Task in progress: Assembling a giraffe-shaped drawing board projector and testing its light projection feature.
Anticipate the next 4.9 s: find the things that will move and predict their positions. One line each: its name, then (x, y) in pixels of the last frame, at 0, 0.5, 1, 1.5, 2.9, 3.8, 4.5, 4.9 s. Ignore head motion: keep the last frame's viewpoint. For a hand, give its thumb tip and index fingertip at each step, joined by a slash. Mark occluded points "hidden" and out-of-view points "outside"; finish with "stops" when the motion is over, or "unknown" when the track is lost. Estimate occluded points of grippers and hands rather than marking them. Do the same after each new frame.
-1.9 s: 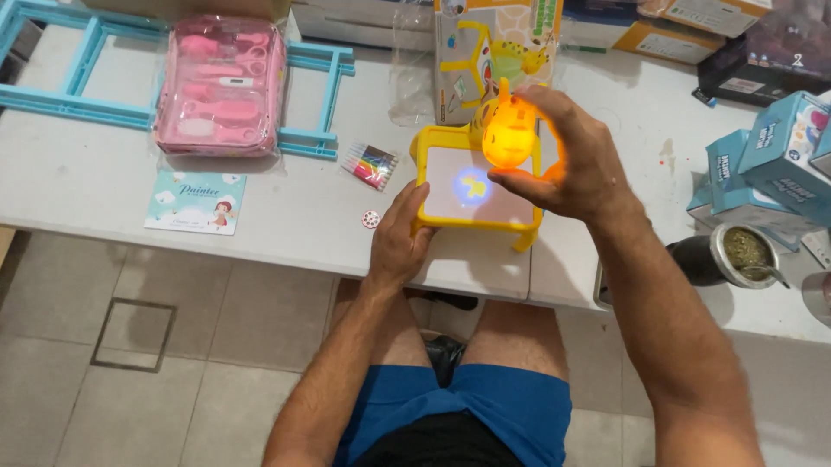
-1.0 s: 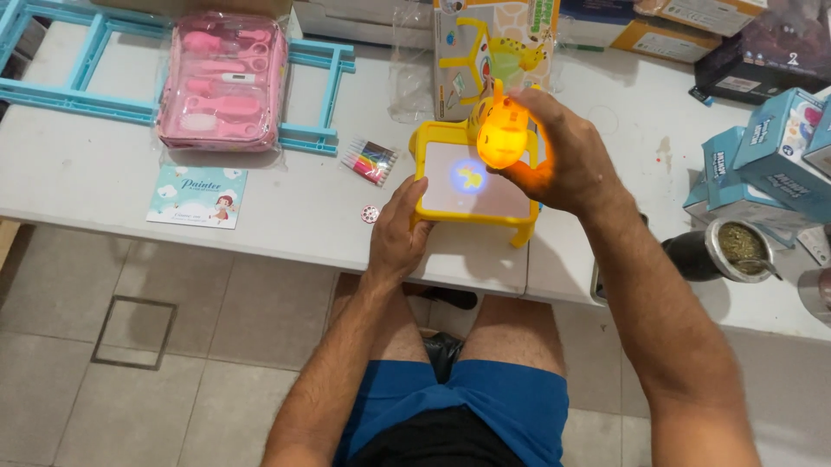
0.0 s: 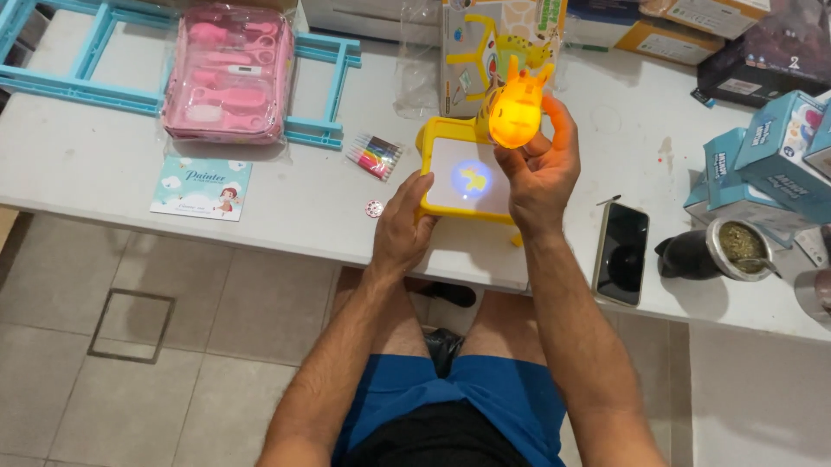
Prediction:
right hand: (492, 144)/(546, 91) (495, 144)/(539, 101) (516, 139)/(522, 114) (497, 165)/(542, 69) (501, 169)/(537, 84) (501, 165)/(528, 79) (503, 183)/(522, 85) (496, 168)/(522, 87)

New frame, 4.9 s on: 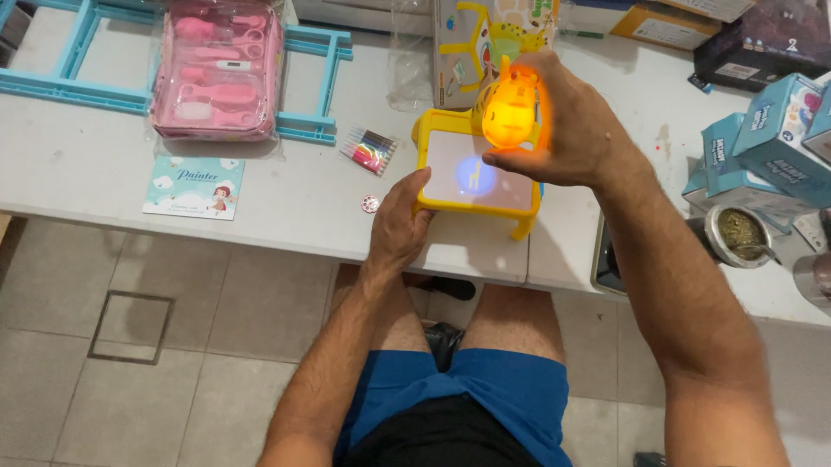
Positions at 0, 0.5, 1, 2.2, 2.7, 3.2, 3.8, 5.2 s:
right hand: (490, 160)/(515, 76) (504, 162)/(517, 67) (493, 161)/(517, 69) (504, 162)/(515, 65) (500, 169)/(518, 63) (508, 159)/(518, 65) (499, 158)/(519, 62) (494, 158)/(521, 61)

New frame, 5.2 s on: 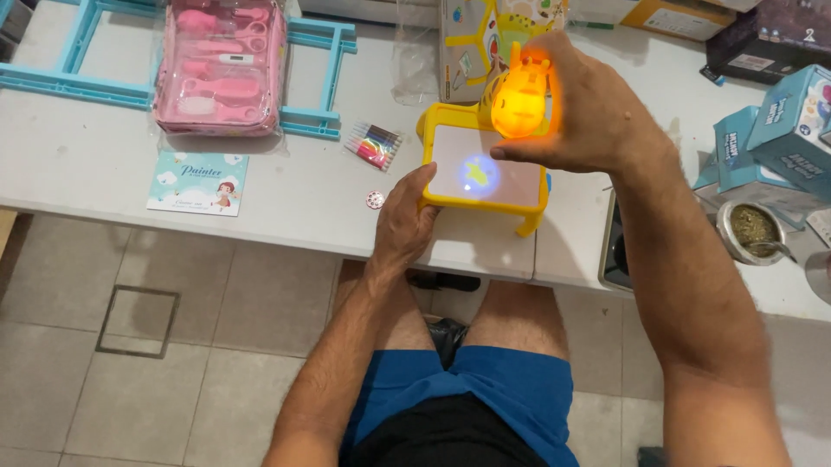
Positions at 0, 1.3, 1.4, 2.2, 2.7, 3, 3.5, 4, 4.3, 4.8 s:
yellow giraffe drawing board projector: (488, 145) (489, 147) (490, 145) (490, 147) (490, 148) (493, 149) (507, 161) stops
left hand: (444, 200)/(434, 168) (442, 200)/(433, 167) (443, 201)/(434, 167) (441, 200)/(433, 168) (442, 201)/(433, 167) (438, 212)/(414, 154) (507, 137)/(480, 122) (500, 145)/(468, 115) (501, 142)/(471, 115) (505, 148)/(460, 114)
right hand: (500, 155)/(529, 55) (500, 156)/(527, 58) (506, 156)/(524, 57) (512, 159)/(526, 62) (513, 171)/(539, 32) (542, 166)/(596, 94) (523, 97)/(536, 29) (507, 102)/(528, 36) stops

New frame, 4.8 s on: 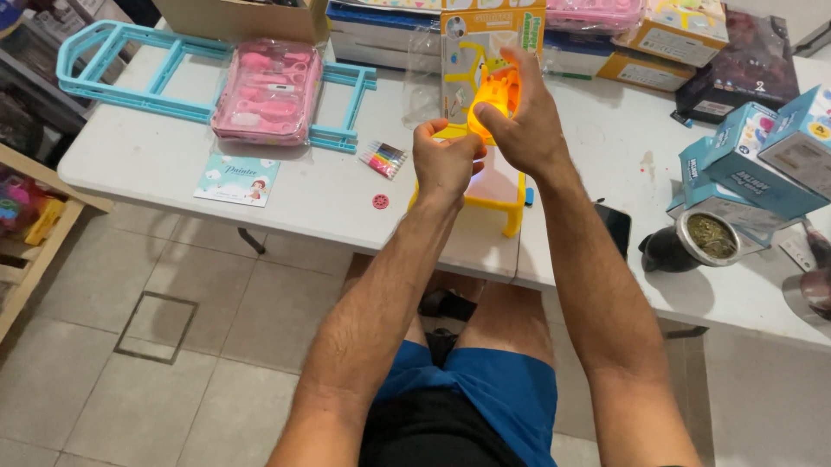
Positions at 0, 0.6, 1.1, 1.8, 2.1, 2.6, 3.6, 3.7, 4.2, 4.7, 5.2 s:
yellow giraffe drawing board projector: (487, 157) (492, 156) (489, 154) (491, 156) (492, 161) (481, 150) (480, 155) (454, 165) (346, 159) (388, 172) (480, 159)
green slide disc: hidden hidden hidden hidden (484, 147) (368, 197) (373, 202) stops
orange slide disc: hidden hidden hidden hidden hidden hidden hidden hidden (453, 142) (450, 152) (595, 161)
left hand: (480, 142)/(448, 120) (484, 146)/(454, 123) (482, 143)/(442, 118) (485, 158)/(452, 123) (478, 166)/(458, 128) (364, 204)/(371, 188) (431, 159)/(427, 148) (405, 163)/(405, 149) (331, 171)/(328, 145) (347, 176)/(351, 153) (436, 160)/(432, 144)
right hand: (480, 106)/(495, 56) (473, 107)/(500, 50) (474, 105)/(496, 48) (475, 108)/(497, 48) (472, 104)/(497, 50) (545, 168)/(578, 134) (513, 232)/(524, 210) (516, 232)/(524, 211) (485, 197)/(491, 182) (447, 156)/(451, 153) (588, 165)/(605, 156)

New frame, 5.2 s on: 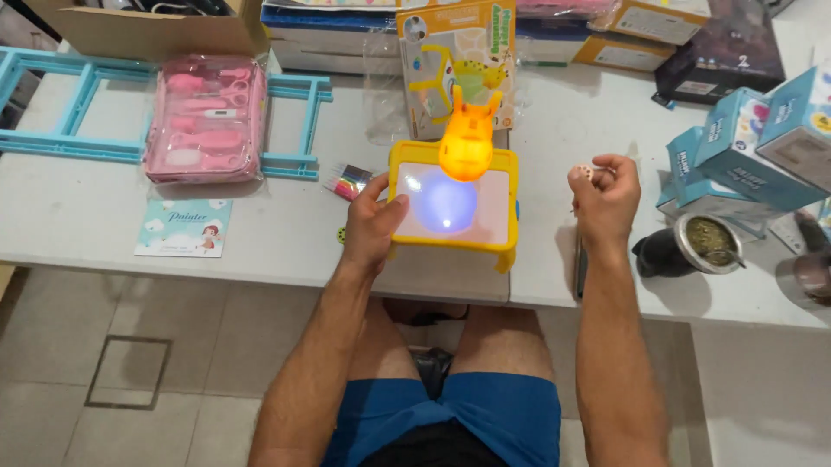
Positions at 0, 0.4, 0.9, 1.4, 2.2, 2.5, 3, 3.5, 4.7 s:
yellow giraffe drawing board projector: (457, 184) (452, 178) (443, 189) (444, 195) (450, 195) (450, 186) (447, 182) (437, 177) (438, 181)
orange slide disc: (583, 173) (543, 216) (457, 199) (459, 187) hidden hidden hidden hidden hidden
left hand: (408, 194)/(401, 170) (406, 196)/(398, 177) (445, 125)/(445, 84) (465, 134)/(483, 102) (457, 137)/(466, 83) (355, 224)/(345, 186) (418, 243)/(396, 202) (411, 235)/(392, 199) (412, 235)/(393, 198)
right hand: (574, 174)/(592, 162) (535, 218)/(550, 204) (453, 205)/(468, 196) (448, 193)/(471, 183) (450, 189)/(496, 114) (538, 189)/(576, 144) (463, 183)/(498, 98) (441, 177)/(446, 136) (449, 189)/(448, 137)

